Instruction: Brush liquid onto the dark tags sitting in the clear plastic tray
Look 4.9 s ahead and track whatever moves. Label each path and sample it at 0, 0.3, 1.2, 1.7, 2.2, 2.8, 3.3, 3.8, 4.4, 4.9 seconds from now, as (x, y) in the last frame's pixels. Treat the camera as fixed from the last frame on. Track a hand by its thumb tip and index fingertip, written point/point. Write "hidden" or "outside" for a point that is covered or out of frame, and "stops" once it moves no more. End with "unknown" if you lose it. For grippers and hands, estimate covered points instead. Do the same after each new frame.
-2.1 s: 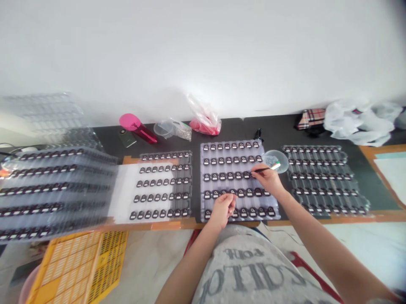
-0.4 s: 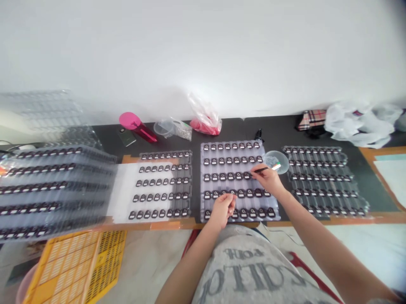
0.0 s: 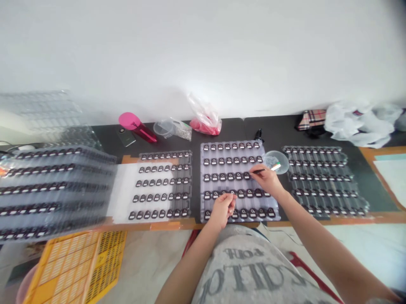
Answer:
thin black brush-like tool: (258, 171) (259, 171) (259, 176) (259, 177) (259, 178) (259, 178) (260, 178) (259, 178) (269, 190) (258, 202)
left hand: (234, 195)/(236, 198) (234, 194)/(236, 198) (235, 193)/(237, 198) (235, 193)/(237, 198) (235, 193)/(237, 198) (235, 194)/(237, 199) (235, 194)/(237, 199) (235, 195)/(237, 199) (231, 194)/(235, 202) (224, 192)/(227, 206)
right hand: (252, 174)/(251, 174) (253, 174)/(251, 173) (255, 177)/(252, 176) (254, 177)/(251, 176) (254, 178)/(252, 176) (255, 178)/(251, 175) (255, 177)/(252, 175) (254, 178)/(252, 176) (254, 193)/(253, 189) (244, 205)/(243, 200)

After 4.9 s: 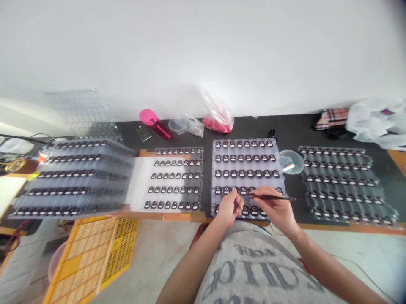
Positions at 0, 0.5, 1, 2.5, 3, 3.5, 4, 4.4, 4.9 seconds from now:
thin black brush-like tool: (271, 198) (258, 189) (255, 184) (254, 188) (250, 194) (253, 189) (242, 171) (239, 170) (237, 171)
left hand: (236, 187)/(238, 201) (226, 183)/(230, 199) (226, 180)/(227, 198) (230, 185)/(229, 190) (230, 185)/(229, 191) (230, 185)/(230, 190) (224, 181)/(227, 182) (224, 178)/(228, 177) (224, 179)/(229, 177)
right hand: (257, 200)/(256, 196) (245, 193)/(245, 189) (244, 189)/(244, 185) (241, 191)/(240, 188) (241, 194)/(235, 193) (242, 190)/(239, 189) (234, 172)/(233, 173) stops

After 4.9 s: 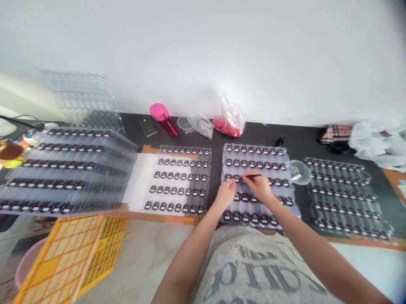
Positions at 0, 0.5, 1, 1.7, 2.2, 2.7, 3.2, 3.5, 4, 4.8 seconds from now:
thin black brush-like tool: (251, 177) (250, 176) (249, 177) (251, 178) (270, 180) (270, 183) (266, 195) (262, 200) (258, 202) (264, 197)
left hand: (236, 183)/(240, 182) (235, 183)/(238, 181) (236, 183)/(239, 179) (239, 183)/(240, 181) (240, 186)/(240, 182) (236, 183)/(237, 186) (234, 186)/(240, 194) (234, 187)/(239, 197) (234, 186)/(240, 194) (240, 188)/(243, 192)
right hand: (245, 178)/(243, 178) (245, 178)/(242, 178) (245, 178)/(242, 179) (246, 178)/(243, 179) (260, 180)/(259, 179) (259, 184)/(259, 181) (253, 197)/(252, 194) (251, 200)/(247, 199) (250, 203)/(245, 200) (255, 198)/(250, 198)

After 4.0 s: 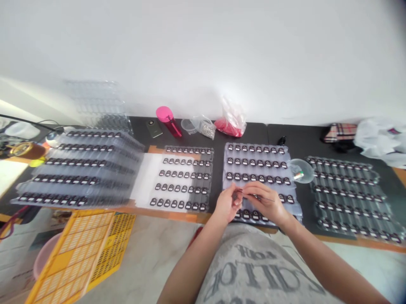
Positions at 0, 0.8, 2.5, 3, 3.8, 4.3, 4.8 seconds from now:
thin black brush-like tool: (256, 196) (262, 191) (249, 176) (244, 173) (241, 174) stops
right hand: (249, 197)/(243, 195) (253, 192)/(249, 192) (241, 177)/(239, 177) (237, 174)/(235, 175) (236, 175)/(233, 176) stops

